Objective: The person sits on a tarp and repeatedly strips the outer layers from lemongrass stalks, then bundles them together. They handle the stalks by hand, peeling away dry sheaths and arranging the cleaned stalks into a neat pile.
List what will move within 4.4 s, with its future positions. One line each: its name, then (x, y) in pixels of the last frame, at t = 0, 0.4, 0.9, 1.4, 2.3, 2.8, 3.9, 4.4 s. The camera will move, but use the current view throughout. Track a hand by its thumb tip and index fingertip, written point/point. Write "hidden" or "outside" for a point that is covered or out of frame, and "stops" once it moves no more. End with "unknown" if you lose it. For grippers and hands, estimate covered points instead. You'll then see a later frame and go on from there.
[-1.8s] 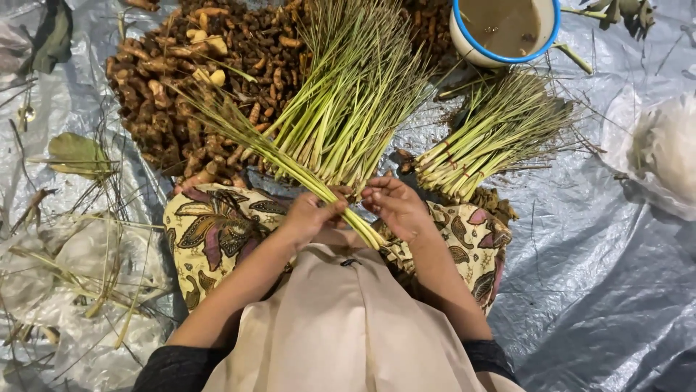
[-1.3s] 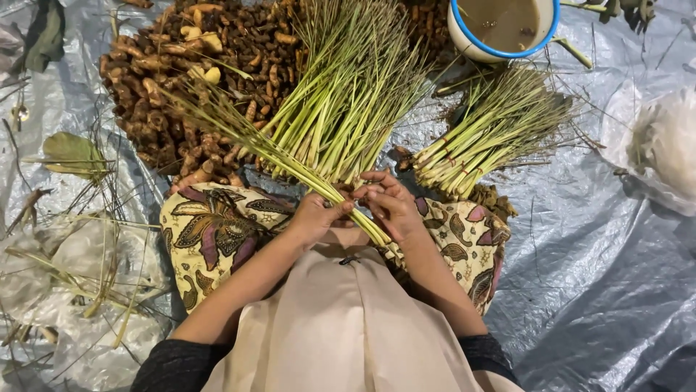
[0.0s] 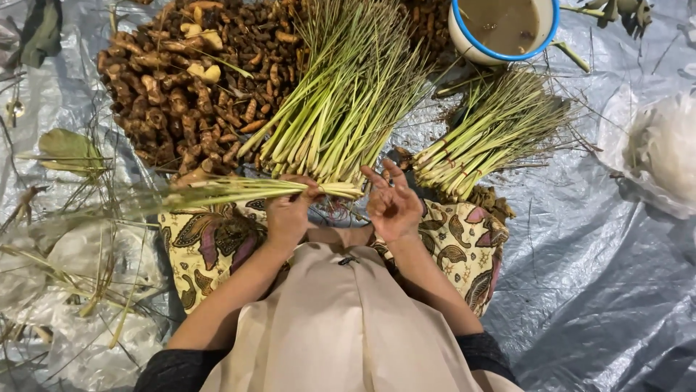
small bunch of lemongrass stalks: (245, 189) (242, 186) (235, 204) (281, 142) (341, 125) (390, 167) (483, 139) hidden
left hand: (319, 183)/(316, 185) (300, 174)/(303, 178) (323, 192)/(325, 191) (335, 188)/(327, 201) (348, 192)/(349, 181) (351, 214)/(343, 202) (340, 140)/(330, 147) (304, 152)/(294, 147)
right hand: (397, 187)/(386, 159) (368, 199)/(367, 205) (389, 194)/(379, 155) (344, 226)/(340, 211) (334, 213)/(334, 214) (358, 209)/(358, 215) (409, 166)/(412, 162) (338, 173)/(339, 166)

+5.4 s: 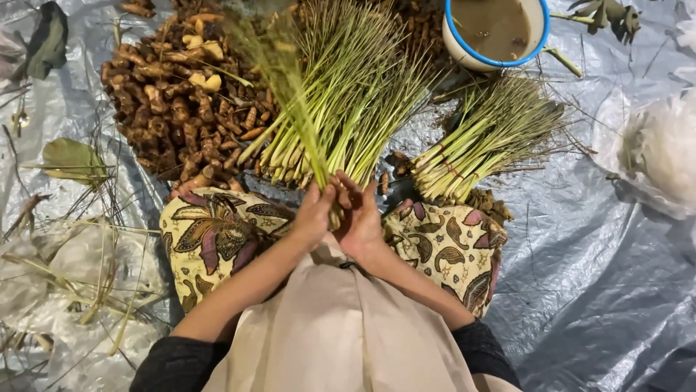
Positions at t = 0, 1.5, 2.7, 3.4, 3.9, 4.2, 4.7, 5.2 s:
small bunch of lemongrass stalks: (302, 125) (271, 144) (286, 133) (236, 178) (210, 195) (208, 200) (272, 189) (255, 195)
left hand: (333, 182)/(337, 182) (298, 200)/(303, 202) (317, 181)/(321, 181) (297, 179)/(299, 180) (265, 194)/(267, 194) (266, 206)/(266, 205) (333, 227)/(332, 224) (306, 196)/(307, 196)
right hand: (372, 180)/(328, 177) (346, 166)/(356, 167) (375, 168)/(335, 170) (344, 187)/(339, 186) (339, 217)/(339, 218) (338, 226)/(341, 221) (342, 223)/(346, 214) (394, 209)/(379, 197)

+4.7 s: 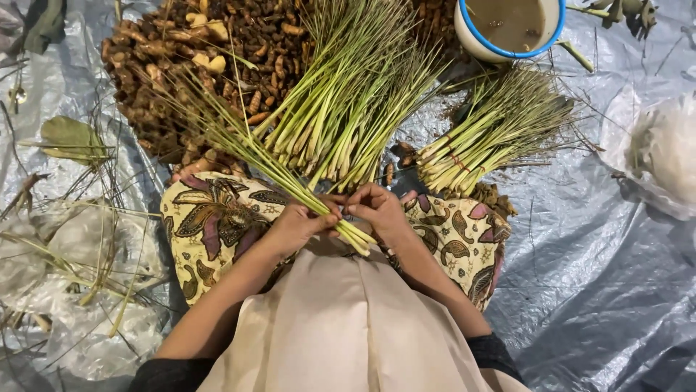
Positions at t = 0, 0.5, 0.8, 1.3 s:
small bunch of lemongrass stalks: (277, 174) (260, 180) (243, 189) (246, 219)
left hand: (338, 215)/(338, 213) (312, 183)/(313, 183) (302, 172)/(304, 175) (331, 190)/(333, 196)
right hand: (347, 211)/(352, 203) (402, 200)/(387, 187) (340, 233)/(346, 234) (390, 211)/(367, 189)

